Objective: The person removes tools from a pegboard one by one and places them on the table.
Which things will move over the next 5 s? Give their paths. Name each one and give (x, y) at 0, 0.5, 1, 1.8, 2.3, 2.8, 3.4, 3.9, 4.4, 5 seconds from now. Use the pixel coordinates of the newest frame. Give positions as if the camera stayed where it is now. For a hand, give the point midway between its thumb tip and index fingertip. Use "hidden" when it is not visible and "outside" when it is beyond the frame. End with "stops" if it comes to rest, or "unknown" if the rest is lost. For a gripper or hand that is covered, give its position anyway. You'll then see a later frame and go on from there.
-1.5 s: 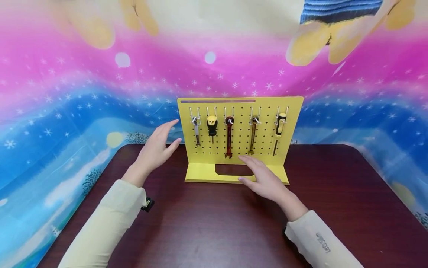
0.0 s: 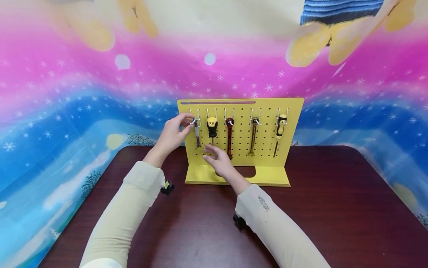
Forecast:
small silver combination wrench: (197, 134) (195, 137) (194, 139) (193, 144) (193, 145) (193, 145) (192, 148) (195, 156) (199, 165) (197, 181)
left hand: (196, 122) (197, 123) (197, 124) (196, 125) (195, 126) (195, 125) (194, 127) (198, 135) (202, 147) (199, 163)
right hand: (205, 150) (199, 153) (196, 155) (194, 161) (196, 163) (196, 162) (194, 166) (197, 176) (202, 188) (202, 204)

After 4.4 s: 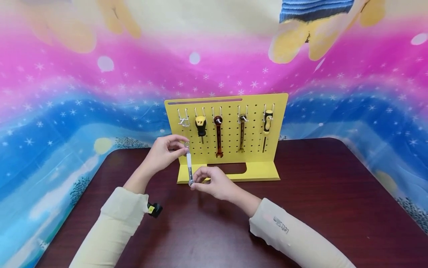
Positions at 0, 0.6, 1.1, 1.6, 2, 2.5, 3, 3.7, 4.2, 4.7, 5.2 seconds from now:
small silver combination wrench: (189, 165) (189, 180) (190, 192) (191, 198) (192, 202) (191, 204) (190, 205) stops
left hand: (191, 146) (189, 162) (191, 175) (192, 182) (193, 186) (193, 190) (193, 190) (192, 192) (192, 192) (192, 190) (184, 177)
right hand: (193, 186) (193, 203) (193, 213) (195, 220) (196, 223) (195, 226) (194, 225) (193, 225) (193, 225) (200, 213) (209, 181)

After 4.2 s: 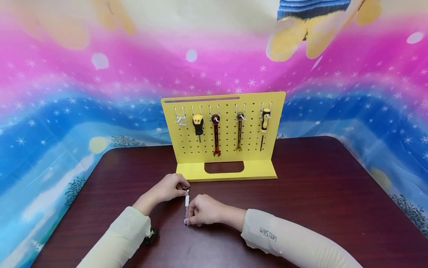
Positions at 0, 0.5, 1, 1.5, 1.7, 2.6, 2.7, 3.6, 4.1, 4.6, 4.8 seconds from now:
left hand: (190, 191) (189, 189) (181, 176) (183, 147) (188, 137) (195, 116) (197, 116) (199, 118) (199, 119) (199, 121) (198, 123)
right hand: (191, 224) (197, 212) (206, 180) (207, 163) (206, 158) (203, 149) (202, 147) (198, 145) (199, 146) (197, 150) (198, 151)

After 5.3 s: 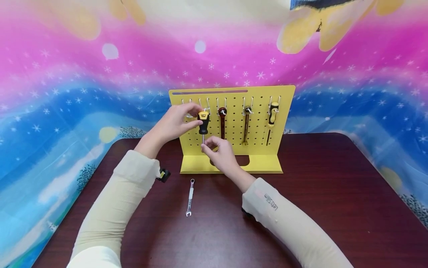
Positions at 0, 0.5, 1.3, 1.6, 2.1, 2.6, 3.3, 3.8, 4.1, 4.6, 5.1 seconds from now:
stubby black and yellow screwdriver: (203, 127) (202, 130) (205, 143) (206, 148) (207, 158) (209, 168) (211, 180) (211, 185) (211, 187) stops
left hand: (205, 117) (204, 120) (207, 132) (208, 138) (208, 148) (210, 159) (212, 171) (211, 177) (212, 179) stops
right hand: (204, 147) (202, 151) (206, 164) (208, 169) (209, 179) (212, 190) (214, 201) (214, 207) (216, 208) stops

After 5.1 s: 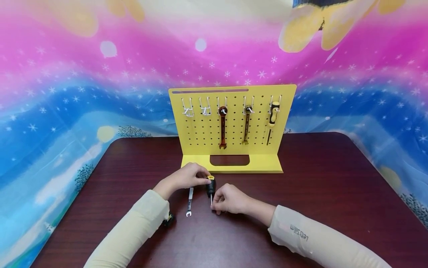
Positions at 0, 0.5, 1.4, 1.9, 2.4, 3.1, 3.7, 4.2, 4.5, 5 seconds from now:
left hand: (212, 181) (213, 182) (205, 152) (209, 121) (221, 105) (228, 107) stops
right hand: (215, 210) (220, 205) (238, 176) (238, 163) (234, 155) (230, 149) (226, 149) (225, 154) stops

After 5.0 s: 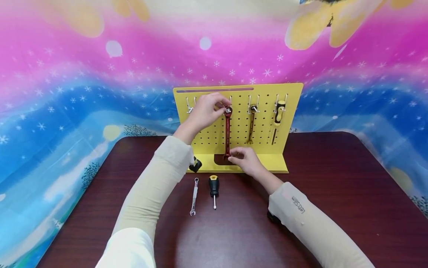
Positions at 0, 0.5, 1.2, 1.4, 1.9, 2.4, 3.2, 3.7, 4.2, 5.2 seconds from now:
red combination wrench: (227, 134) (228, 134) (228, 136) (229, 137) (230, 137) (231, 138) (235, 150) (236, 160) (236, 171) (237, 192)
left hand: (230, 107) (230, 106) (231, 107) (230, 107) (231, 107) (232, 106) (235, 118) (236, 129) (237, 140) (236, 161)
right hand: (230, 157) (231, 157) (231, 160) (232, 161) (233, 163) (234, 165) (239, 181) (241, 191) (242, 202) (247, 222)

